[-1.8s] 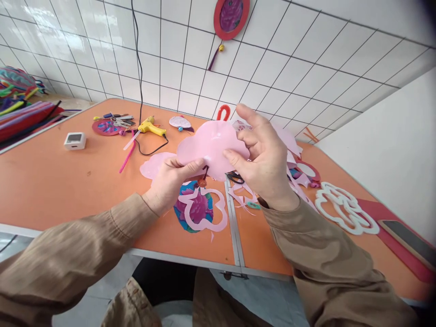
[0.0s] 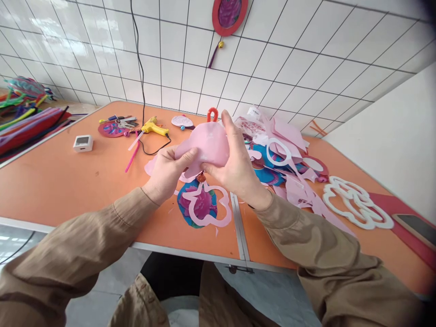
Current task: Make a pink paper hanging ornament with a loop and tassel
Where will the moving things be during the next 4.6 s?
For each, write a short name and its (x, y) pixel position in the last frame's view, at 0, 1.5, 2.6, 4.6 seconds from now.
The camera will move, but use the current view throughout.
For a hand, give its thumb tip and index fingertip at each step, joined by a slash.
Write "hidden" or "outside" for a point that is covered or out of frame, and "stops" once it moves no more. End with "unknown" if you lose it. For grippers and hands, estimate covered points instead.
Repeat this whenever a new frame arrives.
pink cloud-shaped paper ornament with red loop and tassel: (205, 146) (185, 128) (184, 139) (199, 153)
white cloud-shaped foam frame: (349, 202) (349, 202) (349, 202) (347, 138)
left hand: (205, 147)/(190, 165) (181, 127)/(170, 136) (181, 137)/(173, 140) (192, 148)/(190, 149)
right hand: (197, 162)/(215, 112) (207, 148)/(218, 157) (211, 190)/(211, 185) (327, 132)/(324, 127)

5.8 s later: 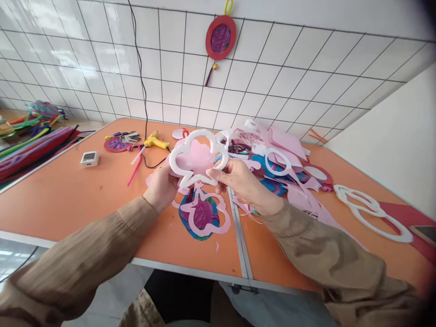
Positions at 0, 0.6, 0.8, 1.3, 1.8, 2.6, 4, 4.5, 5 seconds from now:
pink cloud-shaped paper ornament with red loop and tassel: hidden (195, 161) (195, 161) (194, 160) (195, 160) (196, 160) (206, 170) stops
white cloud-shaped foam frame: (198, 159) (196, 164) (196, 164) (195, 163) (195, 163) (197, 162) (206, 172) stops
right hand: (200, 172)/(212, 178) (201, 176)/(211, 182) (201, 175)/(213, 181) (202, 175)/(210, 171) (204, 173)/(210, 179) (206, 172)/(214, 179) (214, 164)/(217, 167) stops

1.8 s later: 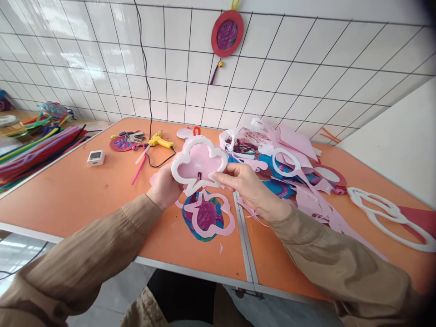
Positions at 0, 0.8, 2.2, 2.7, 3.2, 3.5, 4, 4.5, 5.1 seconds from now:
pink cloud-shaped paper ornament with red loop and tassel: (199, 160) (200, 160) (210, 170) (211, 170) (210, 170) (210, 170) (210, 170) (208, 167) (205, 166)
white cloud-shaped foam frame: (199, 163) (201, 162) (210, 172) (211, 172) (210, 172) (210, 172) (210, 172) (208, 168) (205, 168)
left hand: (187, 163)/(191, 160) (192, 157)/(192, 162) (200, 162)/(198, 176) (200, 162)/(195, 177) (201, 162)/(196, 176) (201, 161)/(195, 176) (200, 162)/(196, 175) (197, 157)/(193, 169) (195, 155)/(191, 166)
right hand: (207, 173)/(214, 179) (210, 172)/(218, 179) (218, 164)/(222, 167) (219, 164)/(221, 166) (219, 164)/(221, 166) (220, 164)/(221, 166) (218, 163)/(221, 166) (228, 153)/(225, 174) (216, 163)/(231, 178)

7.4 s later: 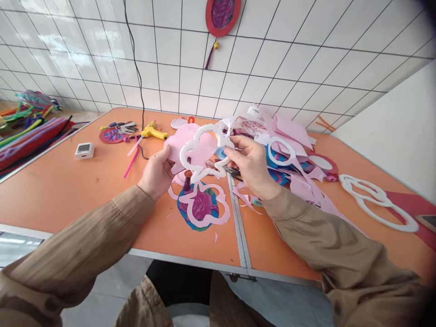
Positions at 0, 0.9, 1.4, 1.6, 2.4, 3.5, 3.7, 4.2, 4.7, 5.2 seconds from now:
pink cloud-shaped paper ornament with red loop and tassel: (189, 145) (197, 145) (201, 149) (200, 151) (198, 153) (196, 152) (196, 153) (199, 150) stops
white cloud-shaped foam frame: (206, 152) (206, 150) (204, 151) (204, 153) (199, 155) (196, 154) (196, 155) (199, 152) stops
left hand: (172, 141)/(176, 148) (178, 143)/(185, 147) (174, 135)/(188, 151) (181, 139)/(191, 149) (189, 149)/(191, 155) (181, 144)/(191, 152) (169, 137)/(189, 147) (161, 133)/(188, 145) (162, 132)/(192, 146) (182, 142)/(191, 153)
right hand: (221, 149)/(221, 143) (218, 150)/(218, 143) (218, 150)/(217, 141) (218, 151)/(217, 142) (212, 154)/(212, 145) (218, 145)/(219, 162) stops

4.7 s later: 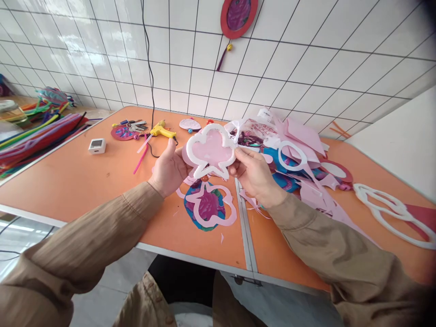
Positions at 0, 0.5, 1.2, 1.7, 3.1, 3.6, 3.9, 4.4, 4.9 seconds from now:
pink cloud-shaped paper ornament with red loop and tassel: (208, 149) (210, 150) (207, 151) (207, 150) (214, 155) (215, 158) (214, 159) (214, 157) (219, 156)
white cloud-shaped foam frame: (211, 151) (210, 152) (207, 153) (207, 152) (213, 157) (214, 160) (214, 161) (213, 158) (219, 162)
left hand: (173, 131)/(202, 146) (193, 141)/(200, 153) (195, 144)/(196, 151) (196, 148)/(197, 153) (184, 137)/(206, 153) (189, 140)/(207, 155) (198, 146)/(205, 162) (203, 152)/(204, 160) (209, 166)/(216, 157)
right hand: (229, 147)/(233, 161) (230, 144)/(231, 162) (226, 150)/(227, 155) (228, 150)/(230, 158) (229, 151)/(228, 158) (227, 153)/(228, 160) (226, 153)/(228, 161) (228, 152)/(228, 158) (238, 153)/(231, 153)

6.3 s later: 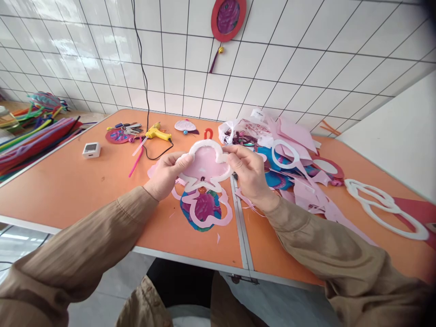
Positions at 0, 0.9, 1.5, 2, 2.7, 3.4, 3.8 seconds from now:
pink cloud-shaped paper ornament with red loop and tassel: (204, 163) (199, 157) (196, 162) (190, 157) (188, 150) stops
white cloud-shaped foam frame: (204, 164) (200, 159) (198, 165) (238, 146) (272, 167) stops
pink cloud-shaped paper outline: (208, 205) (208, 205) (208, 205) (208, 205) (208, 205) (232, 212) (233, 212)
left hand: (196, 154)/(188, 170) (192, 150)/(189, 162) (185, 145)/(193, 153) (178, 145)/(186, 145) (171, 135)/(178, 136) stops
right hand: (224, 152)/(217, 153) (212, 163)/(214, 167) (212, 164)/(213, 159) (245, 144)/(247, 136) (253, 149)/(258, 149) (229, 185)/(219, 188) (229, 172)/(219, 177)

